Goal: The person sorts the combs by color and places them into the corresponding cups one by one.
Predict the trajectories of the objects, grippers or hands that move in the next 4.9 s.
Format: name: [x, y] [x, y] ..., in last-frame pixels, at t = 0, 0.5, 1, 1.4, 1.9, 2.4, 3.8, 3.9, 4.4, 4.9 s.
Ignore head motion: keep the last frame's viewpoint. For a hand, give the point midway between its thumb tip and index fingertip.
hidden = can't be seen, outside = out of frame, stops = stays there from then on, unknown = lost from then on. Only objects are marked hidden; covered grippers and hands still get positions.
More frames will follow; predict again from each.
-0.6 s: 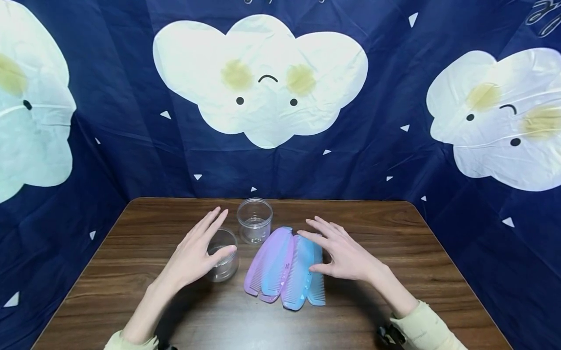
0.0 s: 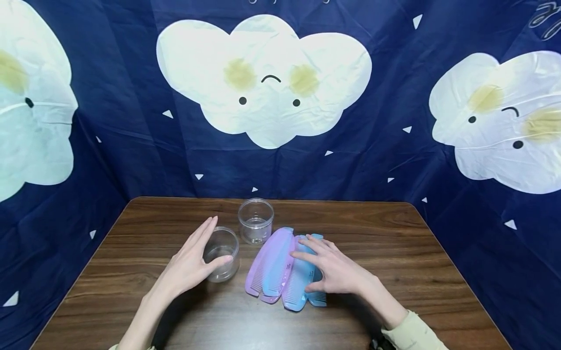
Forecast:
blue plastic comb: [299, 275] [299, 275] [300, 275] [299, 277] [300, 276] [299, 275] [289, 240] [287, 235] [271, 216] [252, 212]
left hand: [216, 237] [207, 243] [208, 247] [212, 248] [215, 248] stops
right hand: [290, 275] [290, 286] [291, 288] [290, 293] [291, 291] [290, 285] [280, 241] [277, 236] [260, 218] [240, 215]

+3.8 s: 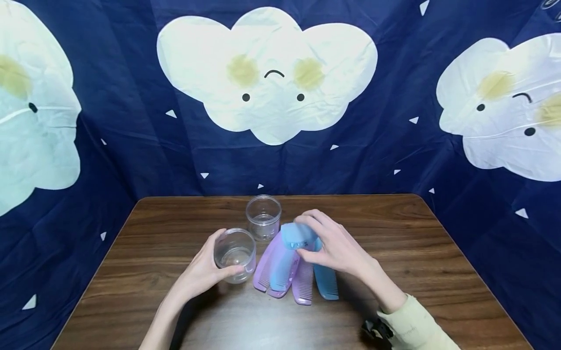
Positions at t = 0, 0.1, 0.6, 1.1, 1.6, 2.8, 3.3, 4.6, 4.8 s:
blue plastic comb: [298, 237] [296, 232] [280, 213] [261, 211] [240, 215] [227, 234] [227, 239] [227, 250] [227, 250]
right hand: [289, 238] [286, 233] [269, 216] [249, 214] [228, 217] [214, 237] [214, 242] [255, 234] [265, 230]

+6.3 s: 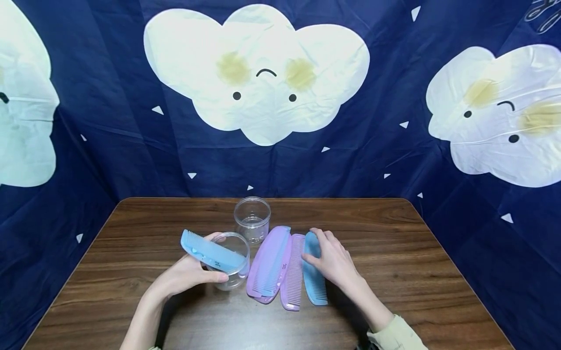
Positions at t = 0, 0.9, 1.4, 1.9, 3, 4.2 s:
blue plastic comb: [314, 268] [313, 268] [313, 268] [314, 267] [326, 264] [308, 219]
right hand: [300, 243] [302, 256] [303, 257] [304, 258] [317, 260] [303, 219]

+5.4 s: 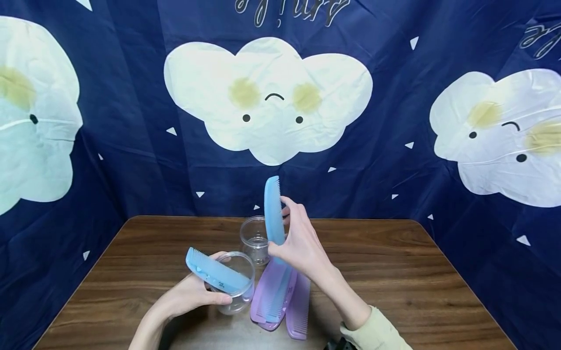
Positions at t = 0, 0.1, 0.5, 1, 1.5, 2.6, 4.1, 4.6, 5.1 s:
blue plastic comb: [274, 216] [270, 217] [254, 219] [237, 225] [228, 239] [217, 272] stops
right hand: [267, 221] [263, 221] [248, 222] [230, 228] [221, 239] [218, 254] [275, 233] [282, 239] [283, 248]

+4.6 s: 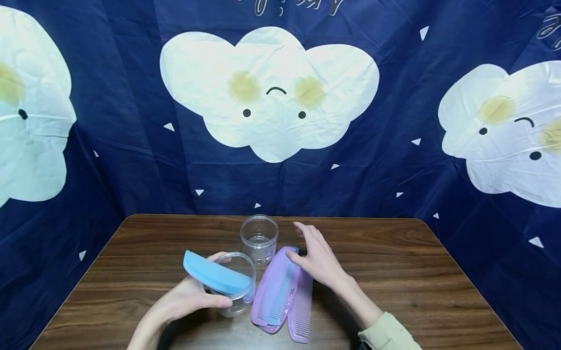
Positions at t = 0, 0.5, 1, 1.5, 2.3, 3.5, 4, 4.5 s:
blue plastic comb: [281, 287] [281, 287] [281, 287] [281, 286] [283, 281] [291, 260] [295, 257] [298, 253]
right hand: [283, 239] [285, 248] [284, 256] [281, 258] [285, 255] [300, 233] [302, 229] [304, 226]

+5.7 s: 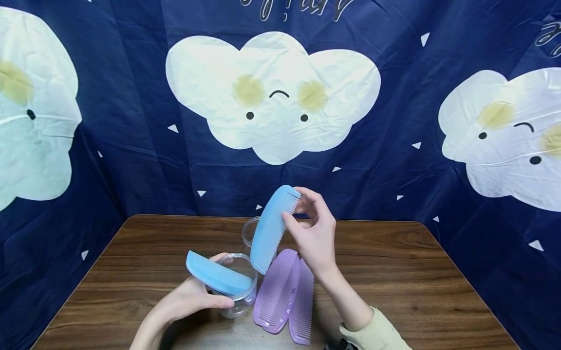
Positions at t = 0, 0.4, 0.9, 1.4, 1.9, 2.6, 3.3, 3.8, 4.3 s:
clear plastic cup: [235, 284] [235, 284] [235, 285] [235, 285] [235, 284] [225, 278] [215, 268] [211, 265] [206, 263]
blue plastic comb: [219, 275] [219, 275] [219, 275] [219, 275] [219, 275] [208, 274] [197, 266] [192, 265] [187, 264]
blue plastic comb: [273, 228] [255, 237] [246, 248] [220, 270] [219, 270] [209, 264] [197, 257] [192, 256] [187, 256]
left hand: [223, 278] [223, 278] [224, 278] [224, 278] [223, 278] [214, 270] [202, 260] [195, 258] [189, 257]
right hand: [281, 203] [260, 212] [243, 227] [241, 236] [256, 240] [274, 251] [273, 263] [268, 276] [265, 286]

